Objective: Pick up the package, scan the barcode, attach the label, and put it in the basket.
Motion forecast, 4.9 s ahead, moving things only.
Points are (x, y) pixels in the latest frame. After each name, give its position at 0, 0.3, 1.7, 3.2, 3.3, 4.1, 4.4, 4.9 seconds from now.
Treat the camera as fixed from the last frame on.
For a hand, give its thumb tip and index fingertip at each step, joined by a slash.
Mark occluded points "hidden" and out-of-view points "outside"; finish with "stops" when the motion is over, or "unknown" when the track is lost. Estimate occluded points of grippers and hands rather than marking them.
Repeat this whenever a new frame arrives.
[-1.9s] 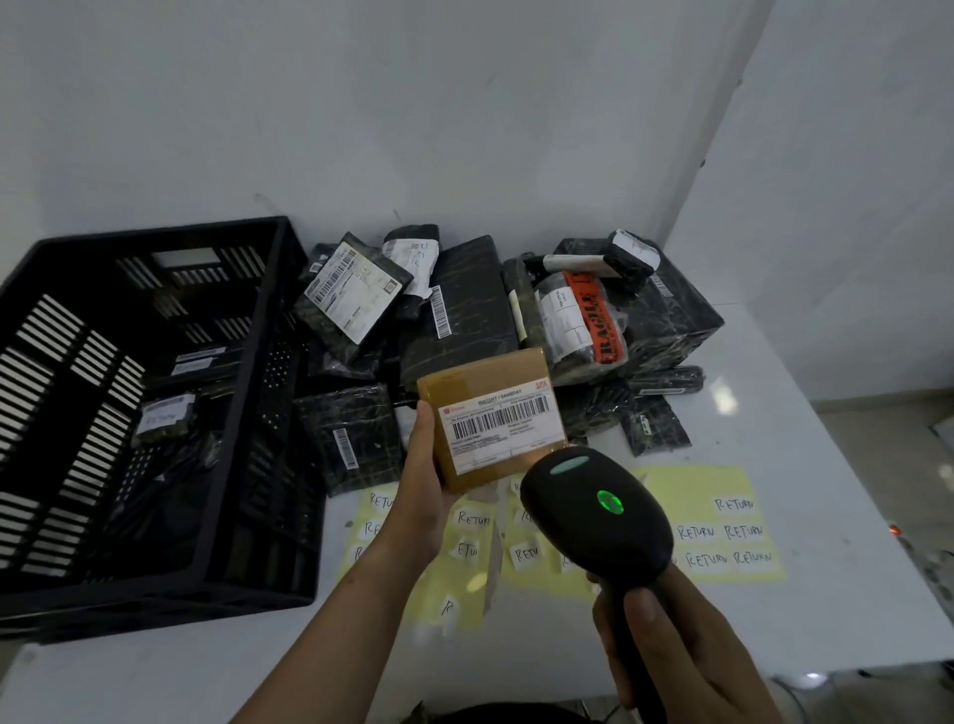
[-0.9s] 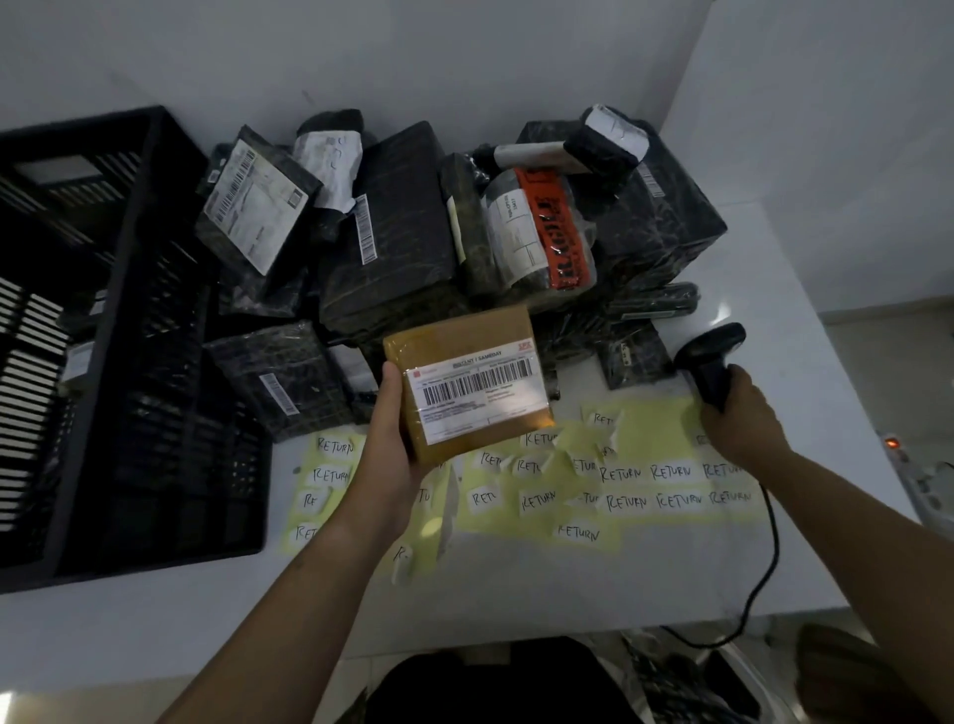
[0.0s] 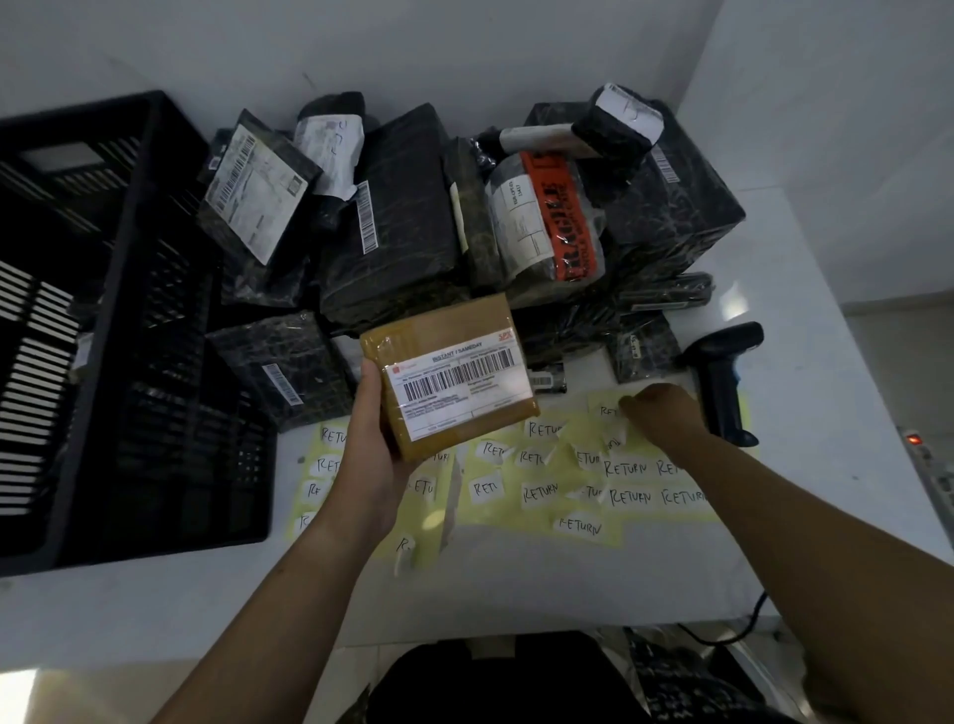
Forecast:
brown cardboard box: (450, 375) (450, 379) (420, 403) (427, 390) (428, 384) (436, 378) (442, 379) (430, 371)
white handwritten RETURN sticker: (608, 411) (619, 399) (440, 455) (456, 423) (455, 418) (457, 413) (456, 414) (452, 401)
left hand: (374, 360)/(434, 353) (370, 366)/(432, 361) (400, 426)/(408, 401) (427, 410)/(422, 384) (428, 406)/(418, 385) (434, 405)/(429, 361) (442, 414)/(432, 357) (369, 364)/(400, 336)
right hand: (628, 404)/(645, 424) (640, 393)/(640, 401) (437, 449)/(468, 442) (465, 430)/(477, 407) (475, 424)/(501, 385) (476, 392)/(512, 318) (472, 401)/(518, 319) (500, 386)/(530, 307)

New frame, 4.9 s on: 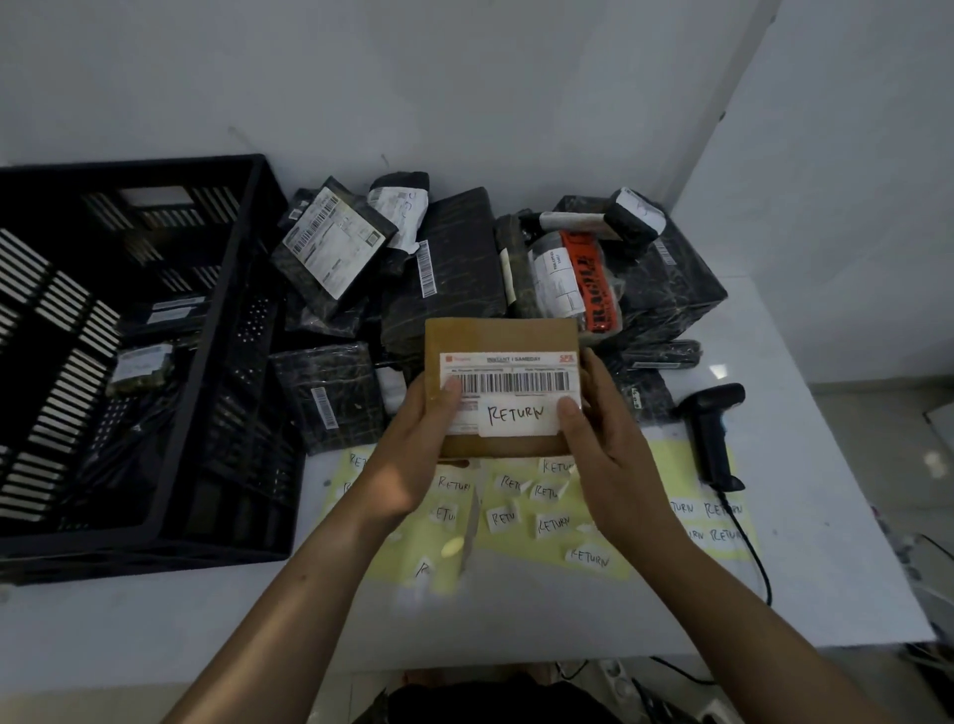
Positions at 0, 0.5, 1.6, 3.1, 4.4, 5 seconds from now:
brown cardboard box: (504, 387) (348, 340) (211, 340) (188, 352) stops
flat black package with large white shipping label: (332, 243) (332, 243) (332, 243) (332, 243) (461, 281) (564, 417)
white handwritten RETURN sticker: (517, 413) (346, 363) (196, 338) (205, 349) (205, 349) hidden
left hand: (459, 377)/(468, 362) (166, 305)/(199, 266) outside (243, 315)/(237, 264) (308, 298)/(291, 262) (533, 428)/(528, 397)
right hand: (561, 401)/(581, 345) (408, 358)/(435, 291) (226, 328)/(263, 311) (346, 278)/(377, 243) (537, 306)/(536, 291) (676, 427)/(673, 422)

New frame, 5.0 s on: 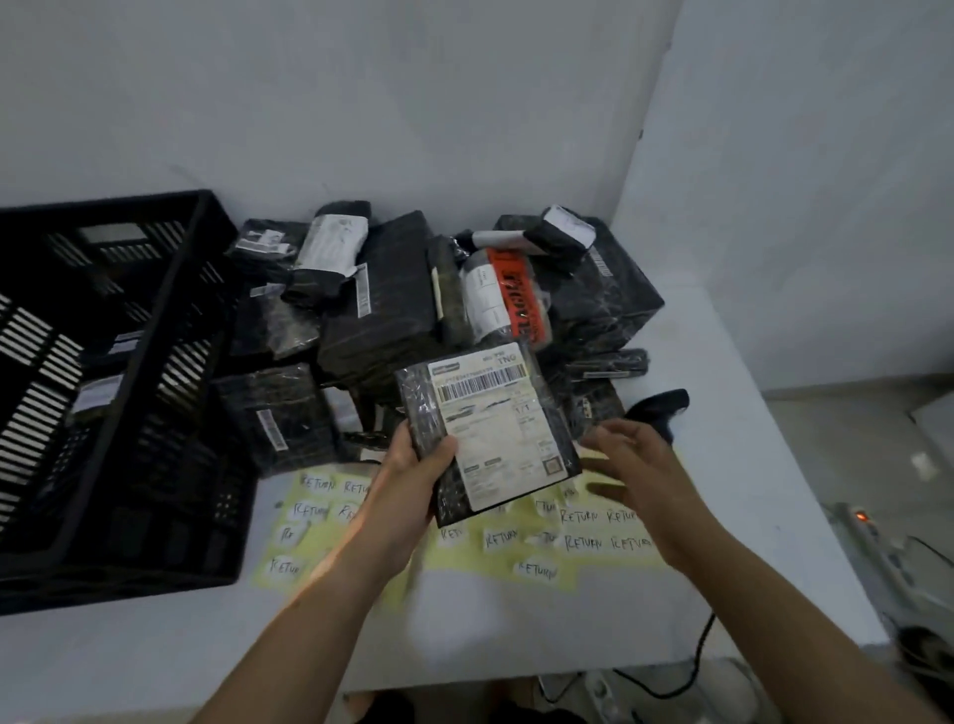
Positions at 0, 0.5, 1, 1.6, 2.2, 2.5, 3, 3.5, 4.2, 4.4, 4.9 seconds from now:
black handheld barcode scanner: (656, 412) (656, 419) (674, 413) (483, 523) (444, 478) (447, 473) (452, 472) (441, 474) (643, 405) (667, 424) (638, 437)
flat black package with large white shipping label: (490, 428) (474, 436) (459, 436) (421, 455) (424, 445) (422, 438) (420, 435) (413, 431) (448, 450) (459, 458) (457, 472)
left hand: (452, 441)/(449, 411) (445, 442)/(434, 413) (426, 442)/(413, 410) (342, 434)/(401, 433) (354, 426)/(408, 424) (353, 423)/(407, 419) (351, 419)/(402, 416) (343, 417)/(399, 413) (370, 431)/(421, 432) (386, 442)/(437, 444) (388, 454)/(435, 454)
right hand: (595, 434)/(597, 429) (633, 459)/(669, 437) (657, 451)/(669, 438) (475, 596)/(467, 579) (432, 530)/(423, 534) (438, 522)/(425, 535) (440, 525)/(431, 526) (432, 530)/(413, 528) (628, 467)/(642, 425) (670, 487)/(674, 464) (632, 498)/(655, 453)

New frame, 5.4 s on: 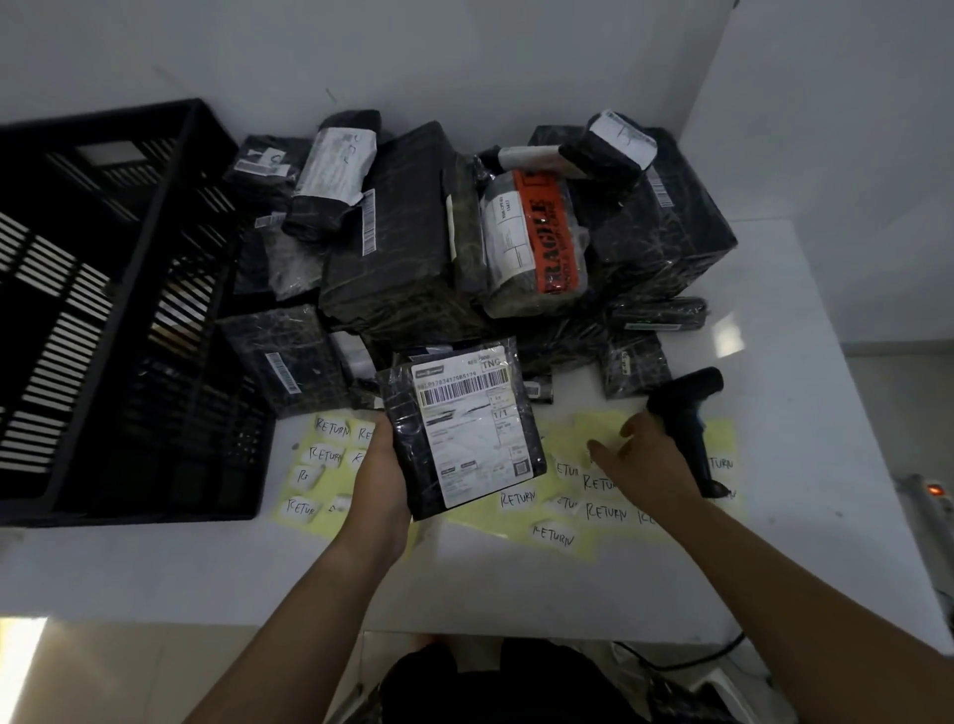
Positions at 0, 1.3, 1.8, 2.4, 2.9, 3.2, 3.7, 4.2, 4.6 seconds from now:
flat black package with large white shipping label: (465, 427) (414, 448) (390, 439) (377, 428) (354, 418) (351, 414) (384, 411) (343, 397) (52, 330)
white handwritten RETURN sticker: (593, 449) (419, 457) (410, 441) (397, 431) (388, 428) (382, 422) (411, 420) (368, 410) (101, 339)
left hand: (385, 410)/(438, 408) (395, 433)/(404, 416) (396, 446)/(391, 408) (379, 422)/(374, 395) (363, 416)/(346, 379) (367, 419)/(338, 368) (392, 416)/(366, 365) (290, 374)/(314, 352) outside
right hand: (592, 445)/(623, 439) (417, 443)/(416, 441) (403, 442)/(402, 435) (395, 437)/(426, 379) (405, 420)/(432, 401) (407, 410)/(433, 394) (430, 405)/(451, 390) (450, 389)/(425, 397) (205, 328)/(159, 332)

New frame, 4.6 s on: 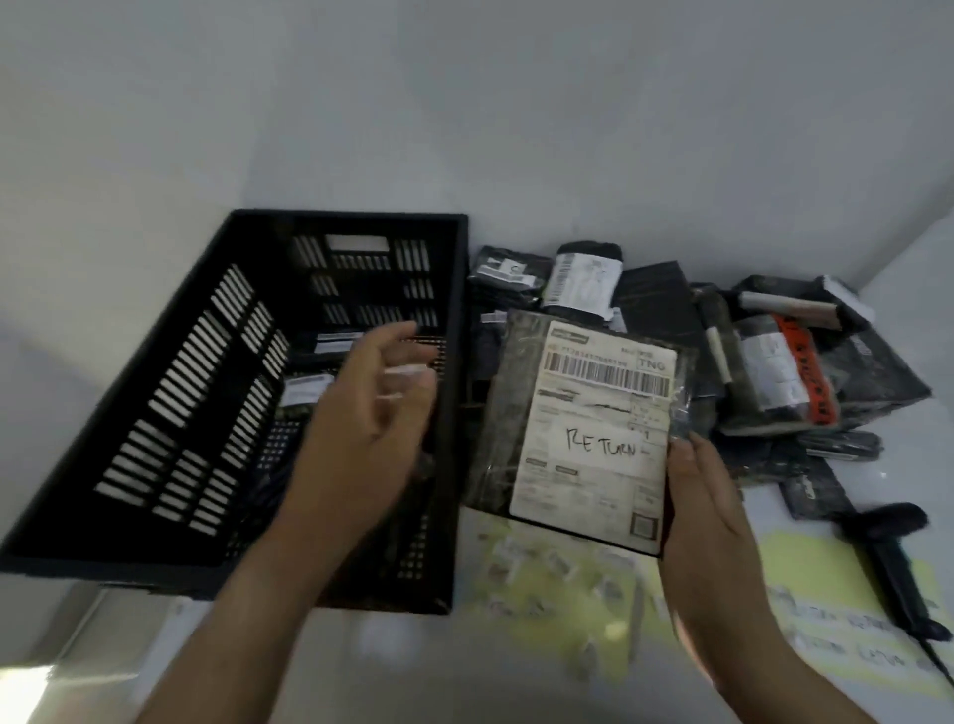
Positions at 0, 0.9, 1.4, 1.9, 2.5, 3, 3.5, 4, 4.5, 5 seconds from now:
black handheld barcode scanner: (882, 534) (882, 534) (882, 534) (882, 534) (882, 534) (882, 534) (882, 534) (882, 534) (888, 524) (847, 526)
flat black package with large white shipping label: (578, 433) (286, 436) (294, 456) (295, 459) (303, 461) stops
black roll-shaped package with white label: (581, 284) (581, 284) (581, 284) (581, 284) (581, 284) (577, 289) (605, 262) (757, 420) (771, 484) (715, 464)
white handwritten RETURN sticker: (602, 443) (292, 440) (302, 458) (308, 461) stops
left hand: (425, 368)/(417, 328) (177, 354)/(185, 328) (183, 350)/(198, 321) (186, 353)/(201, 327) (433, 321)/(440, 294) (495, 332)/(487, 299) (493, 333)/(489, 303) (690, 431)/(676, 421) (734, 501)/(728, 488) (682, 480)/(673, 461)
right hand: (674, 441)/(653, 443) (314, 427)/(325, 408) (325, 454)/(338, 444) (329, 477)/(334, 453) (525, 330)/(526, 292) (571, 309)/(613, 288) (603, 294)/(667, 251) (745, 469)/(756, 443) (893, 543)/(909, 540) (862, 566)/(901, 550)

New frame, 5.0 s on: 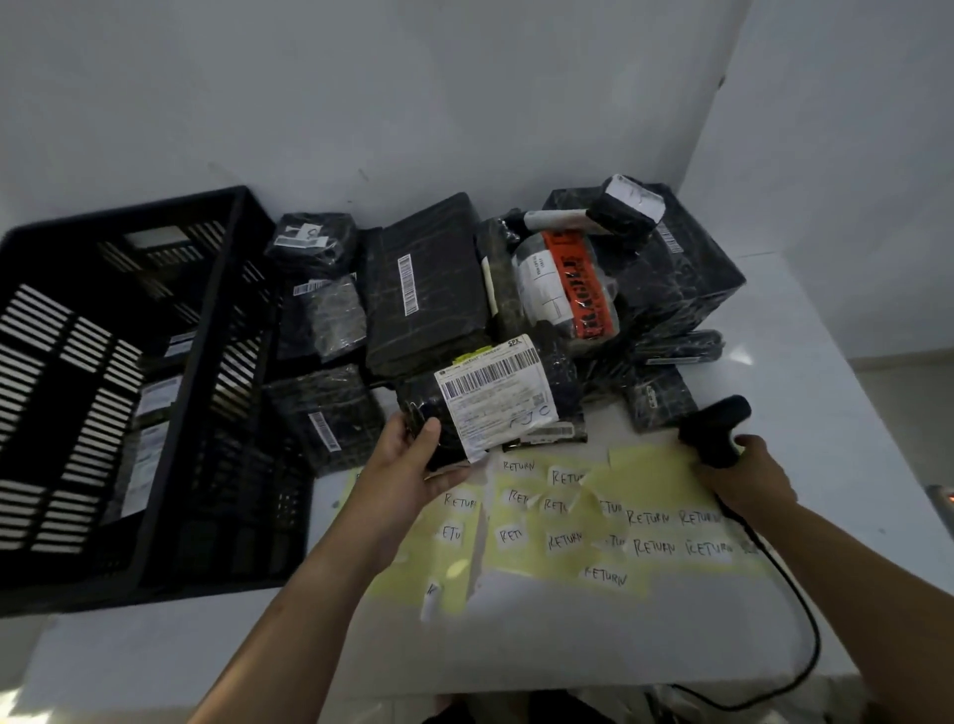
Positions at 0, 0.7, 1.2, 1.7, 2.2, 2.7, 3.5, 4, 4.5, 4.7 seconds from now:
black handheld barcode scanner: (713, 427) (660, 438) (489, 499) (494, 528) (496, 548) (499, 567) (491, 578) (507, 577) (501, 551) (493, 536)
black roll-shaped package with white label: (489, 399) (454, 407) (451, 422) (468, 423) (467, 420) (468, 422) (465, 425) stops
left hand: (435, 423)/(440, 405) (385, 414)/(402, 394) (375, 406)/(425, 408) (390, 410)/(433, 411) (392, 410)/(432, 409) (390, 409)/(430, 408) (387, 414)/(428, 409) (385, 414)/(427, 409) (380, 414)/(425, 409) (375, 413)/(420, 405)
right hand: (695, 466)/(739, 442) (640, 494)/(629, 498) (385, 575)/(422, 557) (404, 633)/(416, 591) (378, 665)/(427, 618) outside/(433, 642) outside/(421, 635) outside/(448, 650) (394, 672)/(411, 610) (389, 644)/(402, 594)

